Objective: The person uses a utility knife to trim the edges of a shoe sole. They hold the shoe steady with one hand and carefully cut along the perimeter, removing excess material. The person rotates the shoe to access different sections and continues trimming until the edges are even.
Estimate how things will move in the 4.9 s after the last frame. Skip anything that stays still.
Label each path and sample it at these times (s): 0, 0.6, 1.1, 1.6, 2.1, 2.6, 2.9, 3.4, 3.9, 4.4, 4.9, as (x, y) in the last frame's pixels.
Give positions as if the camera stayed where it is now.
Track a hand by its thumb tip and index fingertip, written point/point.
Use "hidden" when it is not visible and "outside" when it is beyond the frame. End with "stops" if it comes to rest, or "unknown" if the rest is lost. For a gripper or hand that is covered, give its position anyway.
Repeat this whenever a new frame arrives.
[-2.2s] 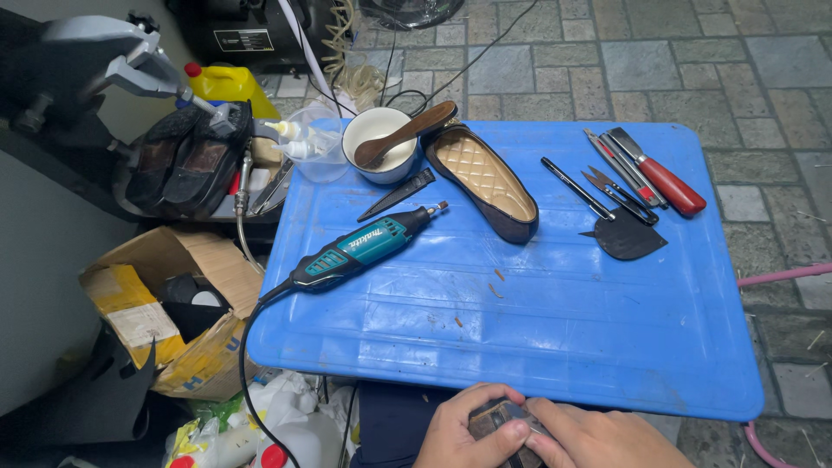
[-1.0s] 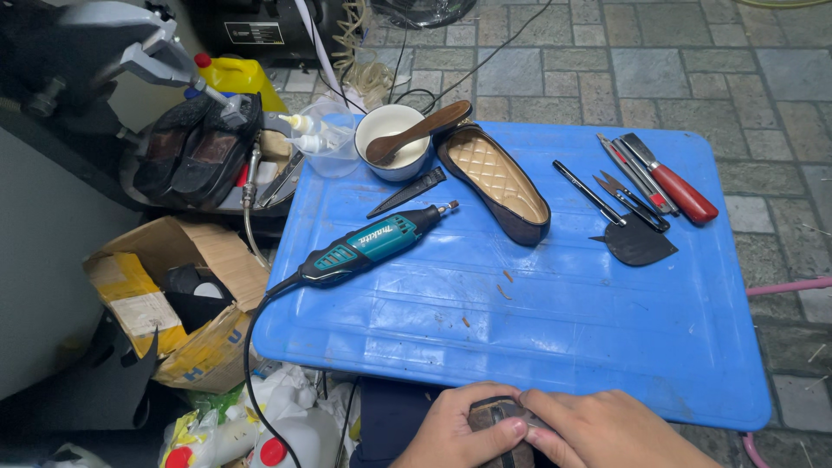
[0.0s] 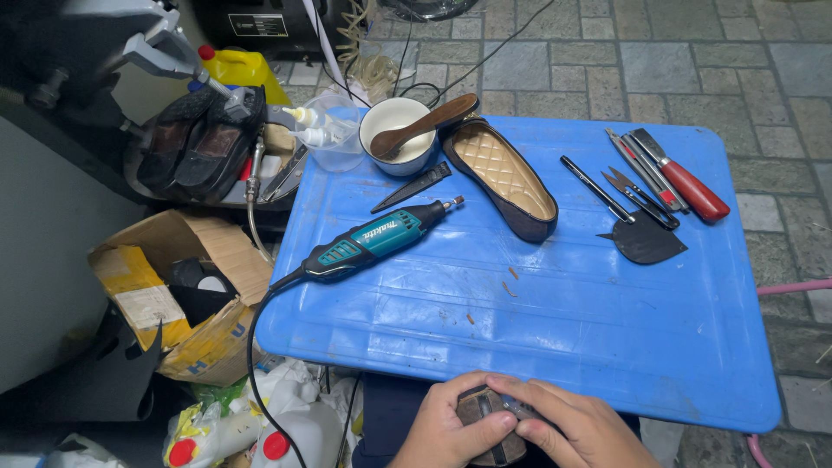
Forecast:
brown patterned flat shoe with black toe band: (489, 421) (481, 421) (478, 421) (489, 424) (491, 424) (479, 433) (483, 430) (463, 362) (463, 374) (466, 379) (467, 382)
folding utility knife with black and red handle: (528, 412) (513, 417) (503, 416) (534, 416) (538, 407) (528, 448) (530, 446) (596, 345) (569, 334) (565, 334) (570, 340)
left hand: (509, 418)/(516, 390) (499, 413)/(510, 387) (475, 412)/(502, 386) (476, 420)/(505, 381) (485, 425)/(511, 383) (503, 452)/(514, 433) (508, 437)/(514, 424) (484, 251)/(522, 285) (489, 236)/(543, 304) (492, 242)/(540, 316) (491, 246)/(541, 326)
right hand: (520, 426)/(500, 381) (512, 422)/(497, 383) (507, 425)/(493, 379) (529, 428)/(508, 377) (528, 422)/(499, 379) (519, 455)/(518, 426) (513, 442)/(518, 427) (542, 361)/(539, 306) (525, 340)/(519, 310) (529, 329)/(525, 332) (534, 336)/(529, 337)

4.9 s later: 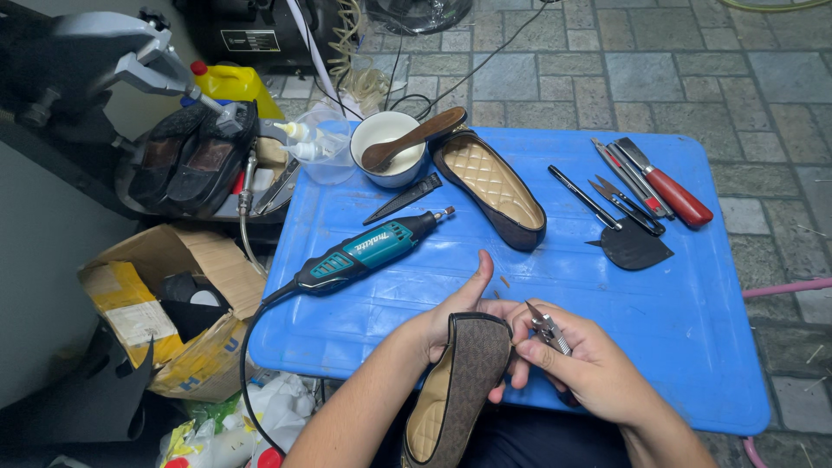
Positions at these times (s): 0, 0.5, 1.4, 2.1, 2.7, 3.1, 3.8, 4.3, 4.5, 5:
brown patterned flat shoe with black toe band: (459, 390) (476, 380) (486, 383) (452, 387) (449, 352) (461, 338) (420, 337) (413, 318) (430, 314) (433, 325)
folding utility knife with black and red handle: (556, 346) (557, 351) (548, 370) (605, 341) (614, 334) (622, 322) (619, 290) (619, 290) (619, 290) (613, 282)
left hand: (480, 254)/(530, 333) (517, 349)/(477, 275) (518, 382)/(492, 310) (502, 405)/(536, 319) (497, 309)/(458, 234) (482, 328)/(480, 245) (475, 356)/(481, 272) (456, 322)/(460, 316) (468, 323)/(473, 316) (488, 373)/(498, 336)
right hand: (523, 343)/(518, 344) (534, 319)/(525, 315) (539, 351)/(537, 348) (584, 300)/(589, 287) (598, 286)/(605, 276) (593, 280)/(600, 267) (642, 186)/(653, 170) (620, 221)/(623, 211) (594, 269)/(605, 255) (588, 313)/(592, 277)

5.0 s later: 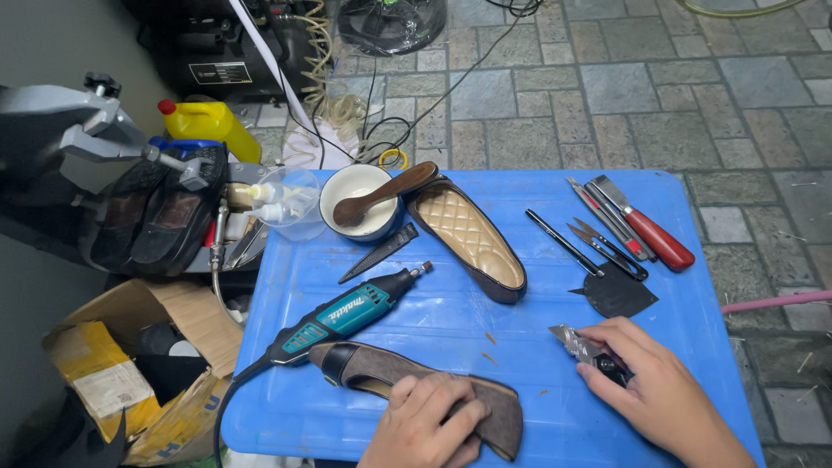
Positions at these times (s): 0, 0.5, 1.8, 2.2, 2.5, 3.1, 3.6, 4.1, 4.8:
brown patterned flat shoe with black toe band: (416, 390) (423, 405) (562, 343) (583, 353) (583, 340) (586, 339) (588, 336) (588, 336) (592, 349)
folding utility knife with black and red handle: (601, 361) (547, 392) (646, 417) (641, 418) (665, 417) (671, 419) (664, 418) (663, 419) (641, 429)
brown flat shoe with quilted tan insole: (468, 239) (468, 239) (489, 219) (500, 211) stops
left hand: (475, 441)/(484, 404) (500, 445)/(427, 434) (543, 423)/(553, 411) (568, 400)/(562, 398) (575, 372)/(565, 367) (586, 373)/(580, 370) (587, 373)/(579, 374) (585, 369)/(577, 374) (577, 381)/(572, 380)
right hand: (578, 372)/(581, 331) (540, 406)/(522, 365) outside/(609, 380) outside/(611, 380) (577, 464)/(617, 374) (575, 458)/(614, 367) (572, 452)/(615, 380) (570, 452)/(613, 378) (594, 432)/(599, 387)

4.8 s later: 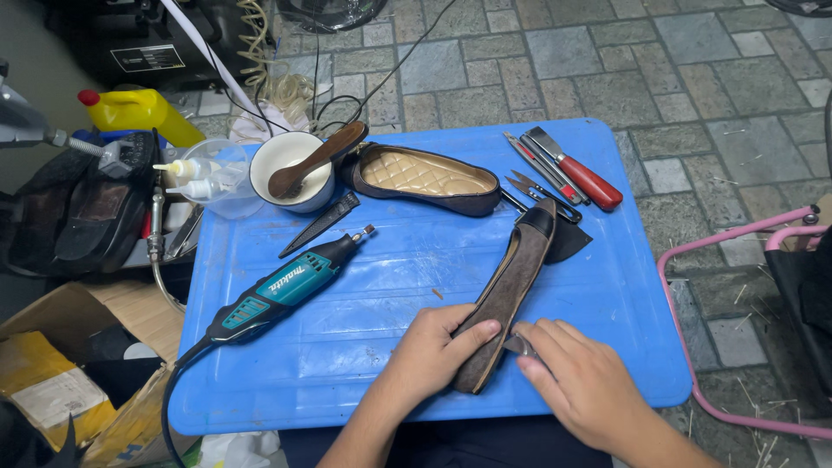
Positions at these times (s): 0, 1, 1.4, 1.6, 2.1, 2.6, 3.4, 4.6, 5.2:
folding utility knife with black and red handle: (530, 350) (508, 349) (508, 352) (511, 350) (523, 354) (509, 352) (503, 359) (506, 351) (491, 351)
left hand: (496, 325)/(497, 326) (483, 327)/(481, 327) (483, 331)/(481, 331) (482, 330)/(484, 331) (478, 328)/(480, 329) (479, 329)/(479, 330) (482, 329)/(479, 331) (477, 321)/(480, 324) (468, 317)/(471, 320)
right hand: (515, 370)/(520, 329) (499, 356)/(505, 380) (498, 357)/(511, 382) (503, 354)/(504, 378) (512, 349)/(516, 379) (498, 359)/(516, 380) (498, 365)/(507, 390) (500, 362)/(500, 382) (484, 358)/(481, 380)

